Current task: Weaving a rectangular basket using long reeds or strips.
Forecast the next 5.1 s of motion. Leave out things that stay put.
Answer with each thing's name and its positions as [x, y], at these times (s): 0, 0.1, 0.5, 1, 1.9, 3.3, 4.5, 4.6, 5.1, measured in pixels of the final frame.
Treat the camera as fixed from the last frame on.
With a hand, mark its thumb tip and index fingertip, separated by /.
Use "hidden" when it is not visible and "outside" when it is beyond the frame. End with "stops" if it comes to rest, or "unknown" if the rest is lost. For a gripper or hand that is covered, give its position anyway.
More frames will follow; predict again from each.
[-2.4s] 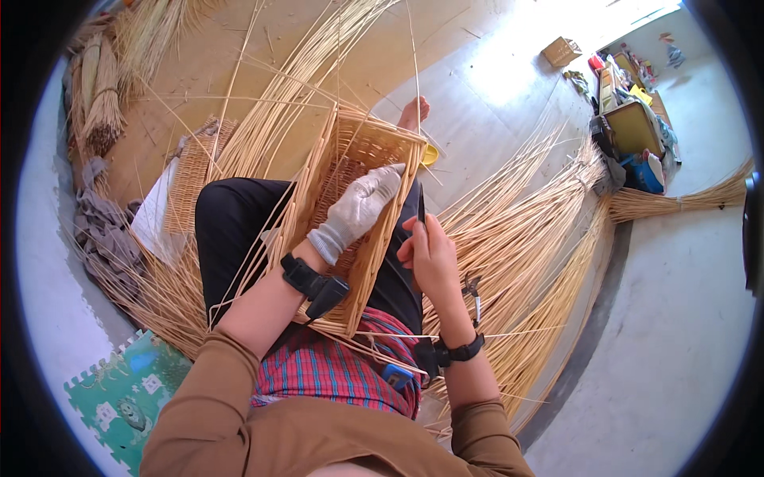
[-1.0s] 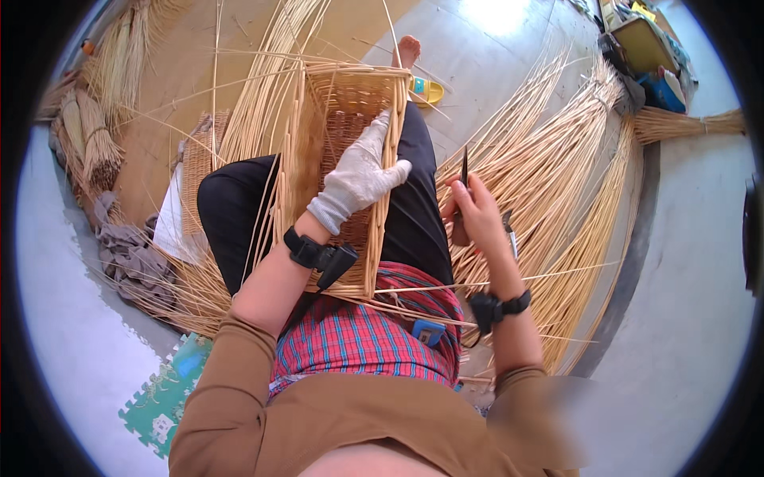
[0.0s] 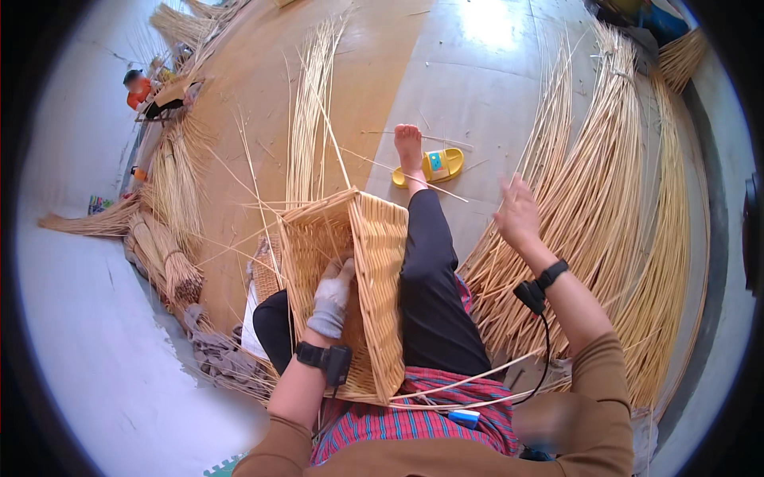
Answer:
rectangular woven basket: [346, 286] [344, 287] [347, 296] [347, 296] [347, 296] [354, 307] [350, 306] [349, 309] [350, 302]
red-handled pruning shears: [569, 290] [569, 290] [569, 290] [569, 290] [485, 311] [395, 291] [412, 323] stops
small bunch of reed offcuts: hidden hidden [213, 266] [213, 340] [360, 217] [450, 186] [441, 252] [445, 260] [451, 244]
single thin reed: [408, 176] [408, 176] [414, 116] hidden hidden hidden hidden hidden hidden
left hand: [352, 259]/[355, 253] [348, 261]/[355, 258] [222, 274]/[249, 253] [161, 310]/[165, 303] [352, 252]/[367, 236] [364, 225]/[383, 230] [362, 258]/[399, 244] [365, 270]/[394, 260] [362, 265]/[397, 261]
right hand: [495, 213]/[503, 174] [476, 210]/[483, 172] [461, 202]/[451, 211] [534, 268]/[567, 248] [495, 329]/[468, 312] [385, 315]/[392, 300] [402, 339]/[412, 337] [401, 351]/[410, 349] [398, 353]/[404, 342]

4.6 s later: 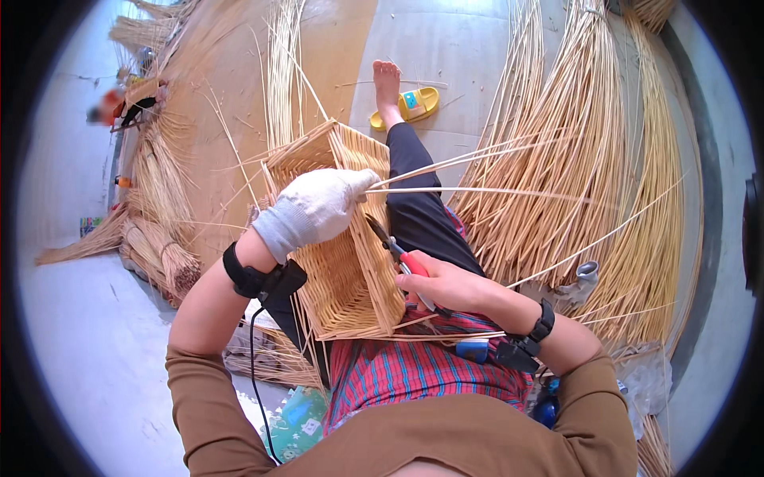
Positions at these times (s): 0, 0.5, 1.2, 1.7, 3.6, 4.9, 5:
rectangular woven basket: [337, 244] [337, 237] [349, 248] [348, 246] [339, 247] [330, 231] [332, 230]
red-handled pruning shears: [402, 256] [399, 255] [410, 255] [414, 252] [412, 334] [421, 332] [422, 331]
small bunch of reed offcuts: [424, 176] [427, 160] [457, 148] [456, 140] [414, 189] [453, 257] [454, 255]
left hand: [345, 198]/[373, 184] [342, 194]/[376, 186] [374, 200]/[390, 191] [374, 197]/[391, 183] [346, 198]/[376, 181] [370, 279]/[408, 262] [363, 275]/[412, 260]
right hand: [394, 277]/[404, 278] [392, 281]/[398, 272] [410, 273]/[412, 253] [412, 269]/[414, 250] [402, 359]/[411, 355] [409, 351]/[422, 344] [410, 350]/[426, 338]

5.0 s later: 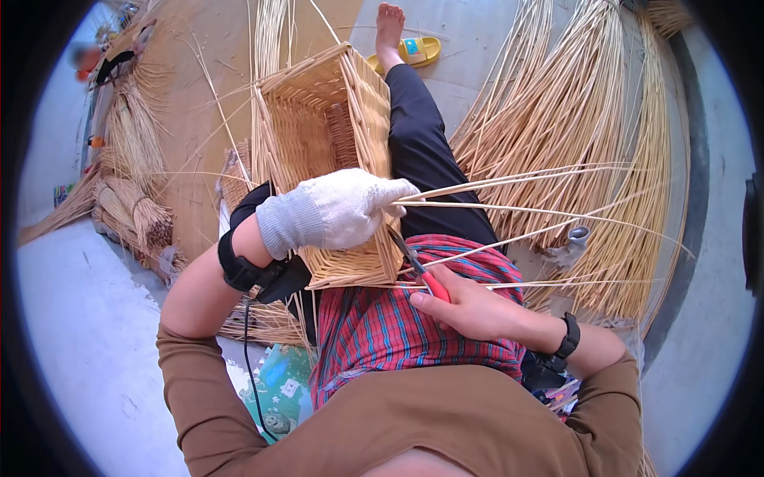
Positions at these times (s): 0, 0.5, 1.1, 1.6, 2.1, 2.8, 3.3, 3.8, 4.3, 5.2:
rectangular woven basket: [328, 161] [332, 175] [335, 176] [329, 176] [334, 178] [346, 167] [342, 163] [346, 166] [343, 161] [355, 156]
red-handled pruning shears: [425, 275] [411, 193] [407, 190] [404, 198] [436, 224] [453, 304] [445, 318] [453, 155] [444, 167] [445, 181]
small bunch of reed offcuts: [466, 193] [439, 108] [431, 131] [427, 159] [427, 71] [408, 204] [524, 220] [447, 300] [463, 282] [375, 219]
left hand: [364, 209]/[419, 195] [354, 128]/[389, 109] [364, 120]/[367, 116] [354, 132]/[359, 128] [388, 99]/[386, 94] [383, 256]/[386, 237] [480, 255]/[482, 236] [375, 283]/[380, 255] [392, 268]/[392, 259] [339, 260]/[338, 245]
right hand: [412, 297]/[425, 286] [398, 211]/[412, 225] [394, 211]/[405, 222] [394, 220]/[406, 226] [430, 248]/[434, 254] [438, 330]/[443, 323] [429, 350]/[443, 331] [418, 183]/[434, 156] [405, 192]/[425, 166] [423, 185]/[427, 173]

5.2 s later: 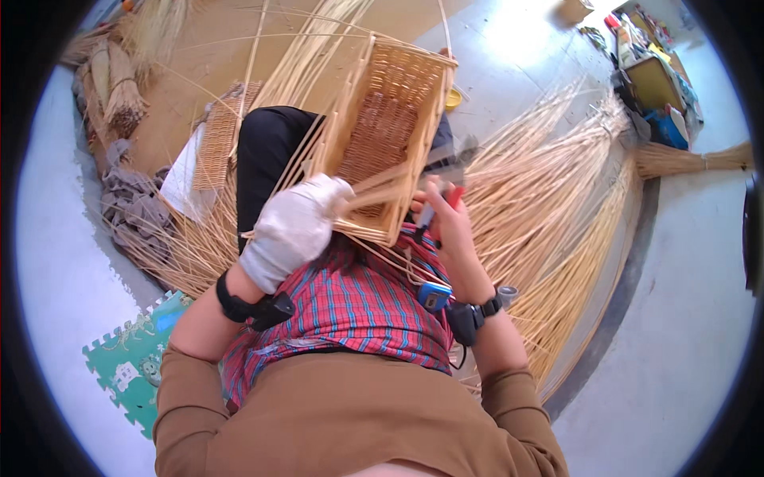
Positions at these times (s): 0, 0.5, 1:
rectangular woven basket: [382, 137] [384, 133] [406, 94]
red-handled pruning shears: [444, 191] [441, 206] [439, 157]
small bunch of reed offcuts: [394, 185] [326, 127] [328, 68]
left hand: [341, 206]/[348, 192] [304, 182]/[311, 165] [332, 123]/[338, 116]
right hand: [428, 185]/[430, 179] [415, 211]/[426, 191] [417, 166]/[445, 137]

